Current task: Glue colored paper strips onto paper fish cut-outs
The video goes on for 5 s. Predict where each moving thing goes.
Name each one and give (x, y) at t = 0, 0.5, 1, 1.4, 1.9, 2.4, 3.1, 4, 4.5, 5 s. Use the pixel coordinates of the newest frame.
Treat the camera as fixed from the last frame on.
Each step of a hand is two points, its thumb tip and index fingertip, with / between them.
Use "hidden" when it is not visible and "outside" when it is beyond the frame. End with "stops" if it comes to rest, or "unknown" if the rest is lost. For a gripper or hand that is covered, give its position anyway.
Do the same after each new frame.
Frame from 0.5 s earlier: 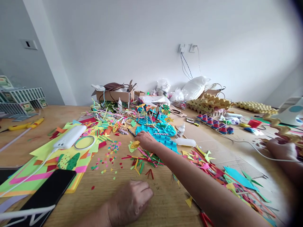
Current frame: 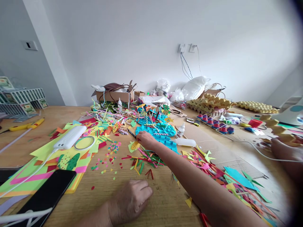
yellow paper fish cut-out: (135, 145) (145, 153) (143, 197) (140, 198) stops
translucent glue bottle with yellow label: (186, 143) (186, 143) (186, 143) (186, 143) (182, 141) (191, 137) (174, 208) (173, 196) (154, 184) (148, 181)
left hand: (145, 194)/(148, 200) (133, 161)/(133, 155) (135, 196)/(142, 192) (129, 198)/(136, 202) (129, 201)/(137, 204) (132, 202)/(138, 207) (157, 212)/(169, 188) (144, 189)/(152, 178) (130, 205)/(139, 209) (132, 208)/(139, 208)
right hand: (139, 141)/(137, 142) (151, 155)/(149, 154) (155, 197)/(150, 194) (174, 165)/(169, 163) (184, 143)/(184, 138) (194, 143)/(193, 136) (175, 220)/(171, 203) (169, 208)/(168, 186) (147, 195)/(152, 179) (137, 195)/(145, 180)

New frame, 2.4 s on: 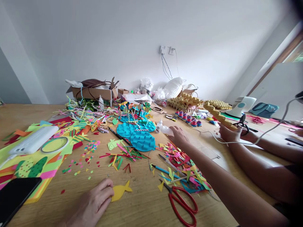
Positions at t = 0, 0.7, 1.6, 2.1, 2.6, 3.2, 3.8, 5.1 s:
translucent glue bottle with yellow label: (166, 131) (144, 195) (141, 184) (125, 176) (119, 175) (116, 176) (116, 177) (116, 174)
left hand: (108, 197)/(114, 201) (130, 200)/(140, 177) (117, 181)/(126, 170) (103, 200)/(114, 202) (106, 202)/(114, 201) (106, 205)/(115, 203) stops
right hand: (169, 136)/(168, 130) (145, 204)/(142, 189) (136, 193)/(140, 175) (118, 187)/(125, 171) (108, 188)/(119, 173) (106, 188)/(117, 176) (106, 188)/(117, 177) (107, 186)/(115, 173)

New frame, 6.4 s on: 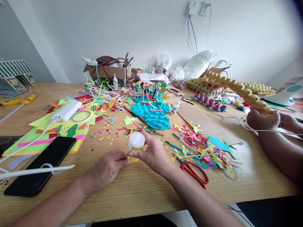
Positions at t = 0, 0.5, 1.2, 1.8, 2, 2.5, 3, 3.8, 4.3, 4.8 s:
translucent glue bottle with yellow label: (136, 143) (136, 145) (136, 140) (134, 141) (136, 140) (138, 143) (142, 143) (137, 141) (146, 140) (143, 143)
right hand: (128, 153)/(135, 145) (128, 154)/(133, 144) (127, 149)/(132, 139) (126, 149)/(130, 139) (128, 149)/(133, 138) (131, 151)/(137, 143) (132, 153)/(138, 144) (130, 149)/(136, 142) (138, 148)/(143, 141) (135, 151)/(140, 140)

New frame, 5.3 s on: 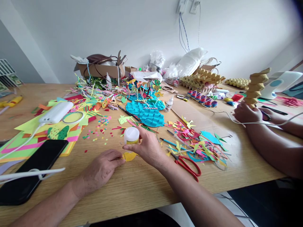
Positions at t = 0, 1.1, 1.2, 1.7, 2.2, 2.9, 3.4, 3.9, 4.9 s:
translucent glue bottle with yellow label: (132, 137) (133, 137) (135, 136) (133, 137) (140, 137) (129, 141) (128, 143) (130, 144) (136, 141)
right hand: (123, 145)/(129, 136) (123, 145)/(130, 136) (126, 145)/(132, 136) (124, 145)/(130, 135) (130, 146)/(135, 134) (121, 150)/(127, 140) (118, 153)/(125, 140) (120, 155)/(128, 142) (128, 150)/(135, 142)

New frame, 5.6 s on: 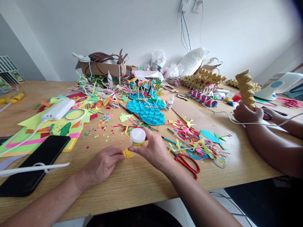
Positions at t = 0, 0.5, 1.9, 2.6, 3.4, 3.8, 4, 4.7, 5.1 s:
translucent glue bottle with yellow label: (137, 138) (130, 138) (128, 138) (129, 139) (139, 134) (138, 137) (139, 136) (129, 137) (134, 137)
right hand: (128, 147)/(135, 139) (122, 146)/(129, 137) (119, 146)/(126, 136) (120, 149)/(128, 138) (129, 143)/(135, 129) (130, 146)/(136, 136) (130, 145)/(136, 137) (121, 145)/(128, 136) (125, 146)/(132, 137)

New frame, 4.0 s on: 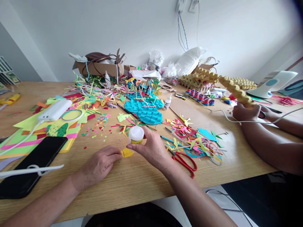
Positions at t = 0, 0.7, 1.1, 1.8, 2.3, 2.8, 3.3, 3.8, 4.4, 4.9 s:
translucent glue bottle with yellow label: (136, 136) (126, 136) (131, 137) (130, 135) (134, 135) (131, 135) (131, 135) (126, 135) (139, 136) (157, 131)
left hand: (114, 157)/(124, 159) (115, 156)/(125, 159) (115, 157)/(125, 158) (115, 157)/(124, 158) (114, 157)/(124, 159) (114, 157)/(124, 159) (115, 157)/(124, 159) (115, 157)/(125, 158) (114, 156)/(124, 158) (110, 150)/(119, 154)
right hand: (127, 145)/(133, 136) (118, 145)/(125, 135) (122, 146)/(129, 136) (122, 145)/(129, 135) (125, 146)/(132, 136) (122, 144)/(130, 135) (121, 145)/(128, 135) (118, 143)/(124, 132) (130, 143)/(136, 132) (162, 125)/(159, 125)

